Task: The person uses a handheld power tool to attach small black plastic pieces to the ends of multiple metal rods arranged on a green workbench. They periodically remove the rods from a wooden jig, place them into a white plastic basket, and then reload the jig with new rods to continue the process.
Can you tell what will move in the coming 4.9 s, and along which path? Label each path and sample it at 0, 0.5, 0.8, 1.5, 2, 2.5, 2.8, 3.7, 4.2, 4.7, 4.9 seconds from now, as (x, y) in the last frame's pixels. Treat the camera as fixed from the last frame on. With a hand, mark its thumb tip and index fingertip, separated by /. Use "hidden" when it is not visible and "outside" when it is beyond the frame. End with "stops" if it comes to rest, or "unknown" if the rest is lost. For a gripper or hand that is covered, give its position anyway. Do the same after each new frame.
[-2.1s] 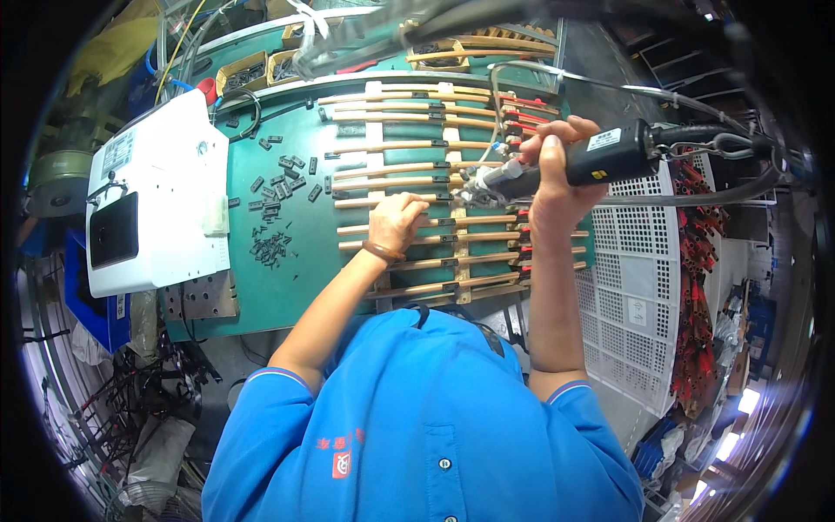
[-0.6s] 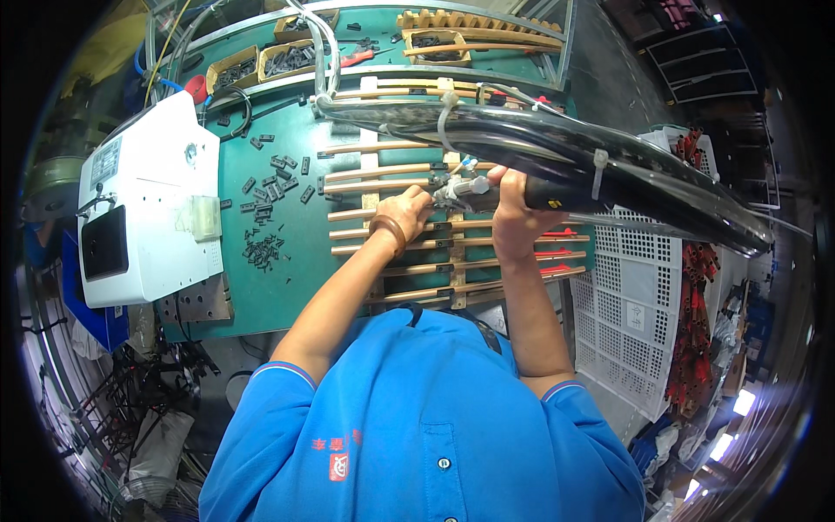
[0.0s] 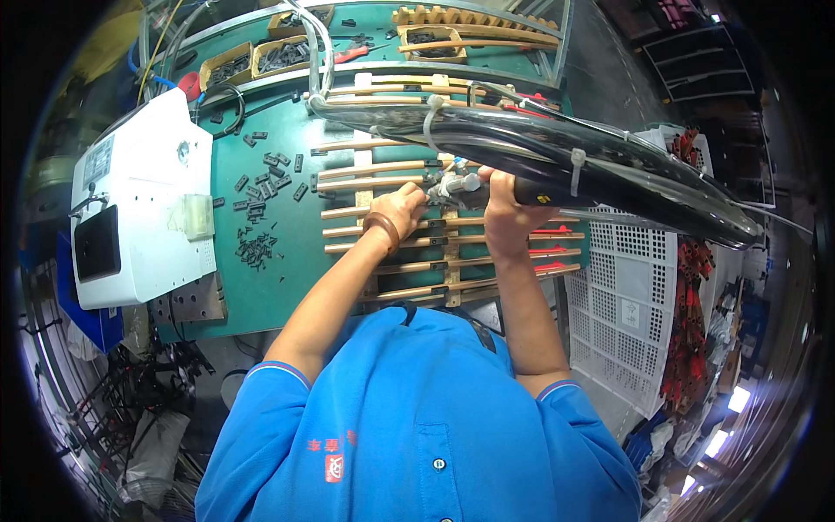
black power screwdriver: (524, 189) (506, 184) (499, 177) (590, 129) (531, 155) (511, 149) (507, 146) (506, 150) (545, 103) (515, 121) (514, 121)
left hand: (423, 209)/(422, 202) (408, 209)/(408, 204) (409, 206)/(409, 201) (417, 191)/(420, 177) (425, 191)/(421, 183) (422, 192)/(417, 182) (423, 194)/(417, 184) (404, 190)/(404, 183) (424, 171)/(423, 159) stops
right hand: (497, 170)/(499, 164) (477, 162)/(491, 149) (458, 161)/(464, 155) (557, 104)/(578, 83) (493, 134)/(515, 125) (494, 146)/(503, 136) (475, 158)/(496, 145) (480, 134)/(491, 120) (510, 86)/(525, 74) (486, 111)/(501, 94) (477, 120)/(498, 97)

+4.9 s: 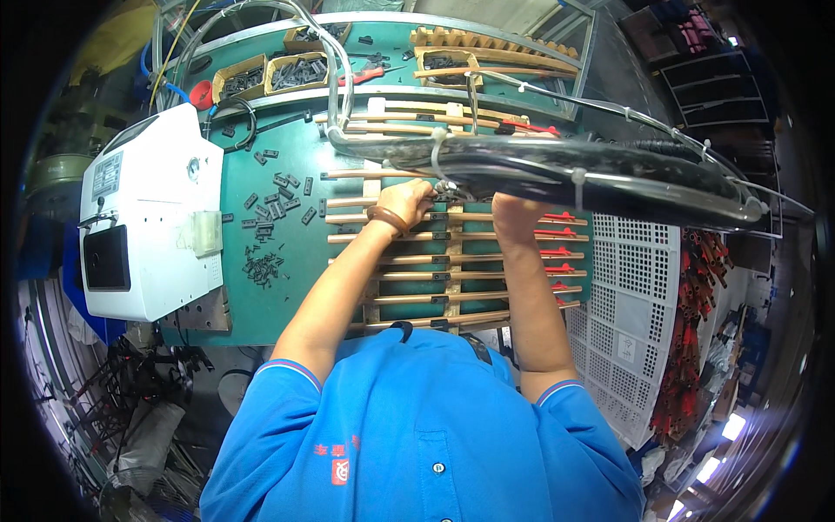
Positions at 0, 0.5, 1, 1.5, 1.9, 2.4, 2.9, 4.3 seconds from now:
black power screwdriver: (524, 170) (527, 150) (533, 168) (548, 144) (540, 122) (533, 124) (529, 127) (557, 89)
left hand: (428, 200)/(428, 192) (421, 202)/(419, 168) (420, 196)/(420, 184) (427, 183)/(427, 175) (421, 181)/(423, 172) (425, 183)/(424, 174) (426, 180)/(423, 166) (420, 159)/(418, 147)
right hand: (487, 164)/(511, 143) (474, 172)/(484, 151) (504, 142)/(518, 131) (515, 115)/(532, 108) (490, 123)/(512, 114) (485, 128)/(487, 119) (476, 133)/(487, 117) (516, 88)/(534, 77)

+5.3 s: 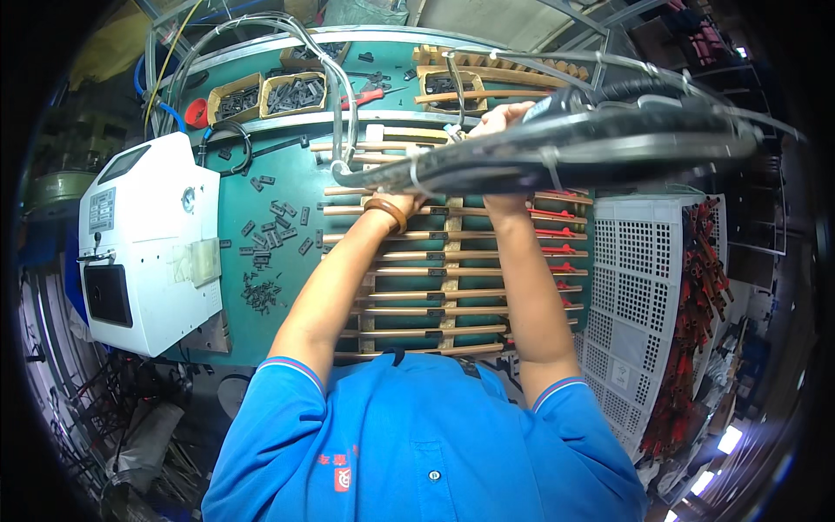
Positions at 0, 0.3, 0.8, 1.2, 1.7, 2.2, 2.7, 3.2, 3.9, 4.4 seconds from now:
black power screwdriver: (528, 120) (525, 102) (511, 117) (583, 103) (549, 99) (529, 105) (523, 103) (514, 113) (524, 102) (557, 86)
left hand: (423, 193)/(423, 182) (417, 187)/(415, 178) (417, 191)/(415, 178) (419, 159)/(423, 142) (434, 168)/(432, 160) (416, 171)/(422, 156) (422, 171)/(422, 166) (428, 175)/(431, 167) (414, 160)/(417, 155) (408, 148)/(407, 133)
right hand: (487, 127)/(503, 114) (473, 118)/(495, 104) (469, 125)/(479, 118) (550, 77)/(572, 70) (514, 88)/(533, 75) (485, 101)/(504, 96) (477, 102)/(494, 92) (464, 117)/(484, 101) (505, 87)/(512, 74) (522, 70)/(538, 61)

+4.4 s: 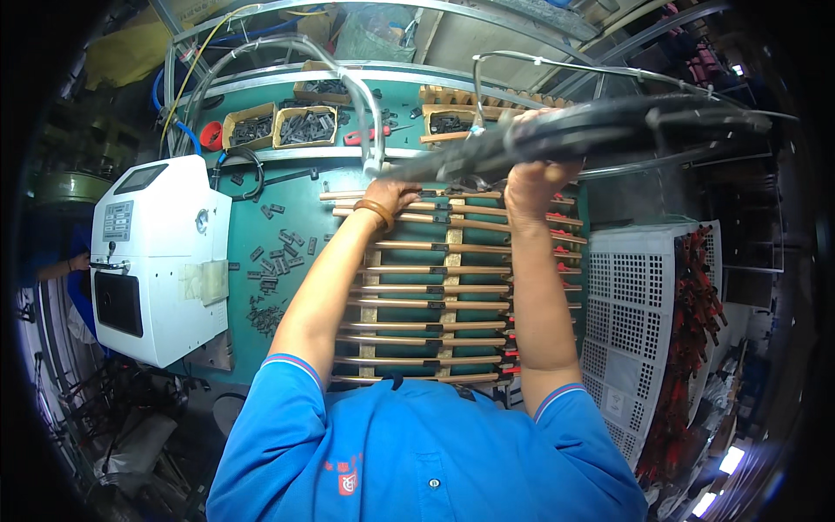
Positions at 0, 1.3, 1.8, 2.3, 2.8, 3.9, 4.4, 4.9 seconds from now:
black power screwdriver: (555, 136) (492, 139) (489, 139) (543, 118) (565, 49) (531, 65) stops
bunch of copper rods with black sleeves and red levers: (445, 270) (445, 270) (445, 270) (445, 270) (445, 270) (445, 270) (444, 286) (450, 296)
left hand: (416, 185)/(415, 170) (419, 196)/(425, 187) (420, 197)/(421, 188) (421, 194)/(418, 186) (419, 195)/(420, 191) (424, 189)/(419, 190) (458, 351)/(459, 355) (450, 360)/(456, 352)
right hand: (523, 120)/(538, 112) (463, 137)/(475, 123) (444, 142)/(465, 123) (521, 98)/(532, 90) (544, 36)/(556, 37) (507, 95)/(535, 79) (463, 228)/(465, 193) (473, 216)/(464, 189)

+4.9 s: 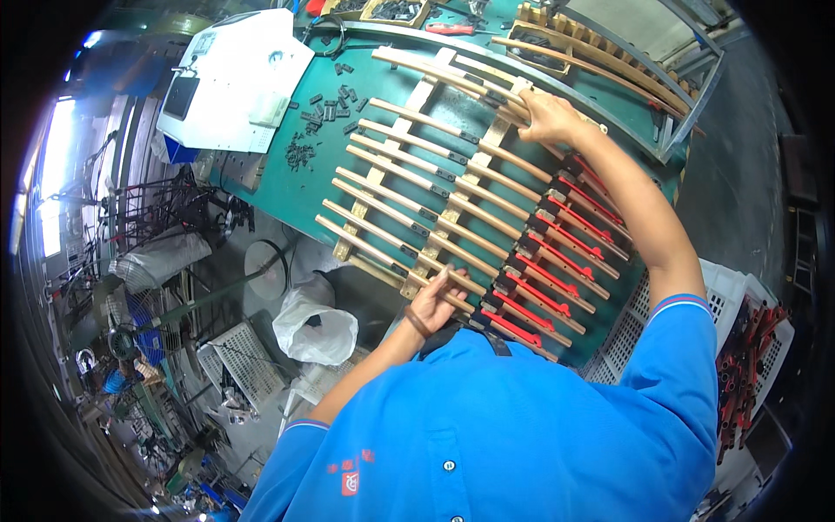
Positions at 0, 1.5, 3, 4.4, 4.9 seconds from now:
bunch of copper rods with black sleeves and red levers: (470, 202) (484, 198) (701, 479) (606, 501) hidden
left hand: (440, 270)/(454, 267) (484, 211)/(486, 211) (718, 519)/(725, 509) (486, 467)/(482, 469) (411, 441)/(410, 439)
right hand: (526, 130)/(527, 103) (500, 181)/(507, 168) outside (417, 436)/(420, 436) (364, 416)/(364, 416)

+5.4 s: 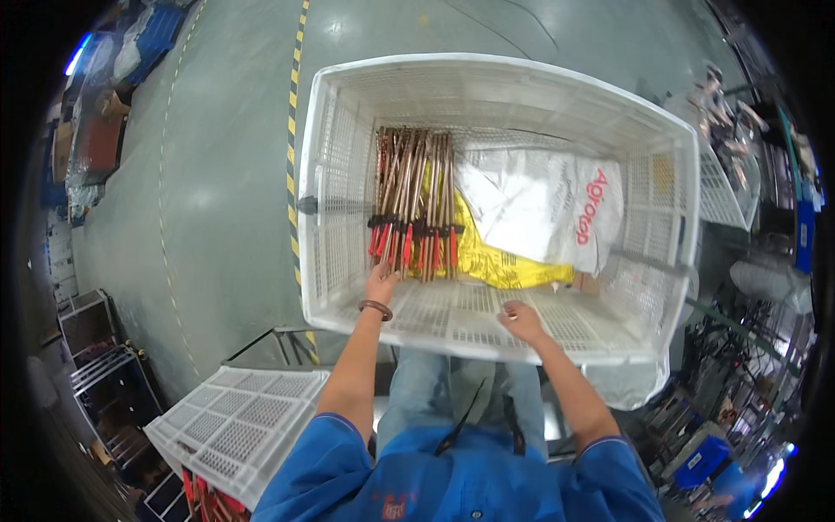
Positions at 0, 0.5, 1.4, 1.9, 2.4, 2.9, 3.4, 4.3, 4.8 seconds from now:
bunch of copper rods with red levers: (411, 206) (413, 196) (406, 198) (402, 241) (582, 478) outside outside outside outside
left hand: (396, 271)/(385, 260) (407, 205)/(391, 192) (407, 220)/(409, 216) (386, 264)/(393, 235) (564, 471)/(567, 466) outside outside outside outside
right hand: (498, 317)/(504, 306) (425, 212)/(444, 204) (407, 211)/(407, 214) (402, 250)/(421, 225) (577, 484)/(583, 471) outside outside outside outside

